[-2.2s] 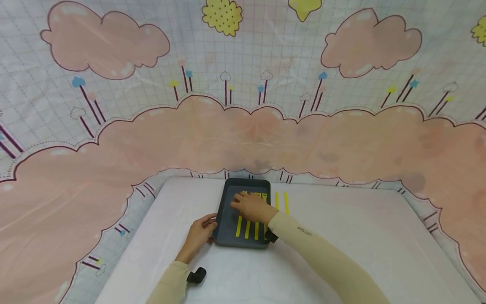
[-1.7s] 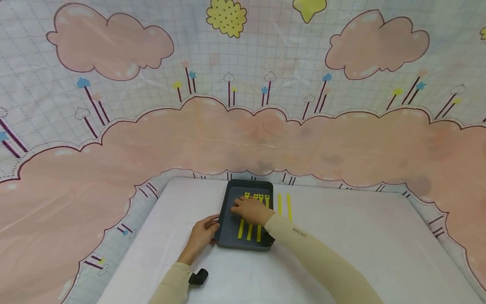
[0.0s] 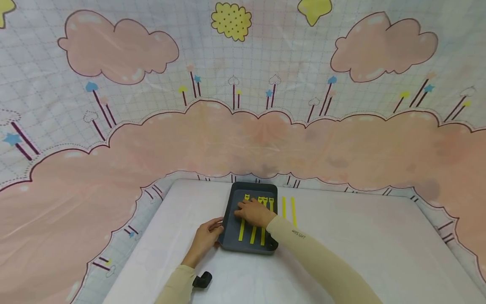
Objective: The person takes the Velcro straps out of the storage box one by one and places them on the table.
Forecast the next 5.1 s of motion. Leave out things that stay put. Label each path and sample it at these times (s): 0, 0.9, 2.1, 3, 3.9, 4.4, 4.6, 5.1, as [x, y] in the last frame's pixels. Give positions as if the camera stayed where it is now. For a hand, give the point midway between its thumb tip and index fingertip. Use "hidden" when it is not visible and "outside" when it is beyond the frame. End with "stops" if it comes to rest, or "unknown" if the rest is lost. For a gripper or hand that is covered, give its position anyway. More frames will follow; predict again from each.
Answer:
yellow Velcro strap: [244, 219] [242, 219] [240, 210] [247, 204] [261, 202] [274, 202] [282, 204] [296, 209]
right hand: [233, 217] [232, 218] [234, 210] [241, 204] [254, 193] [268, 196] [277, 199] [290, 203]

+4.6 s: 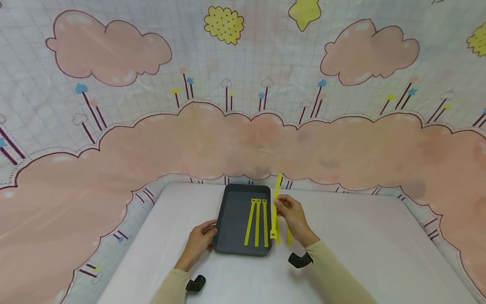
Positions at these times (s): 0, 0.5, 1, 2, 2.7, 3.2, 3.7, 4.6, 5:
yellow Velcro strap: [275, 205] [289, 209] [299, 212] [302, 216] [300, 219] [298, 221] stops
right hand: [270, 200] [283, 204] [294, 207] [296, 211] [295, 214] [294, 216] [294, 215] [297, 210] [289, 205]

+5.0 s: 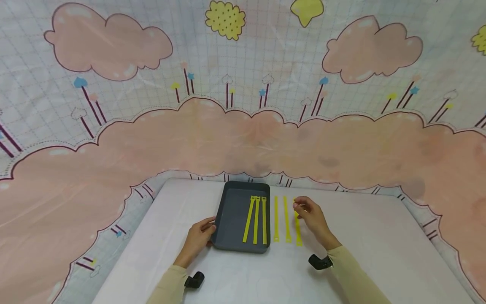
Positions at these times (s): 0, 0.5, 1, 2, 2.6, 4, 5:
right hand: [288, 203] [279, 202] [271, 205] [252, 211] [242, 217] [240, 218] [238, 219]

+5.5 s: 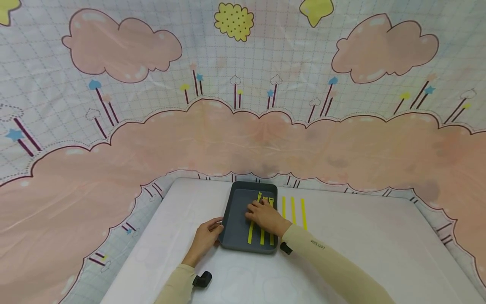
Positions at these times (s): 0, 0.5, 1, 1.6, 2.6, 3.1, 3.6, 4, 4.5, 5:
yellow Velcro strap: [252, 219] [250, 217] [251, 212] [258, 210] [274, 211] [283, 213] [296, 216] [306, 217] [313, 220] [316, 221]
right hand: [244, 218] [243, 214] [244, 212] [249, 209] [267, 204] [277, 206] [291, 209] [301, 210] [308, 213] [311, 214]

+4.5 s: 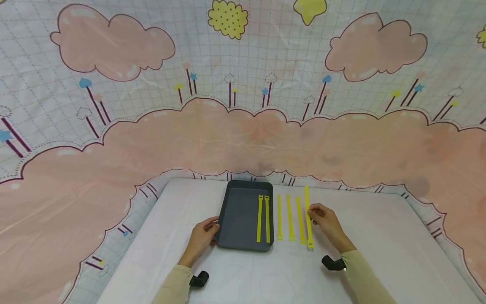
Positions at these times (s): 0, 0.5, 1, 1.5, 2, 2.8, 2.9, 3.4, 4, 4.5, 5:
right hand: [303, 210] [306, 212] [306, 214] [306, 215] [308, 212] [309, 209] [308, 208] [300, 205] [291, 208] [278, 211] [266, 219]

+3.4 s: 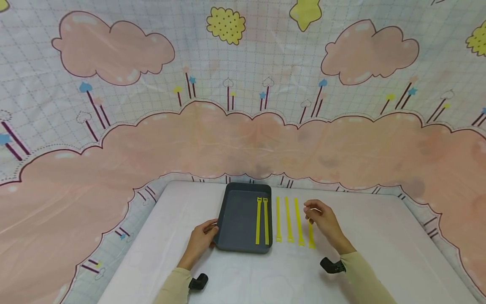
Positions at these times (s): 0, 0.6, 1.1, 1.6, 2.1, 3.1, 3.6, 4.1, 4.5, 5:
right hand: [298, 207] [289, 209] [277, 213] [265, 220] [258, 225] [253, 223] [251, 221] [250, 218] [248, 218] [245, 219]

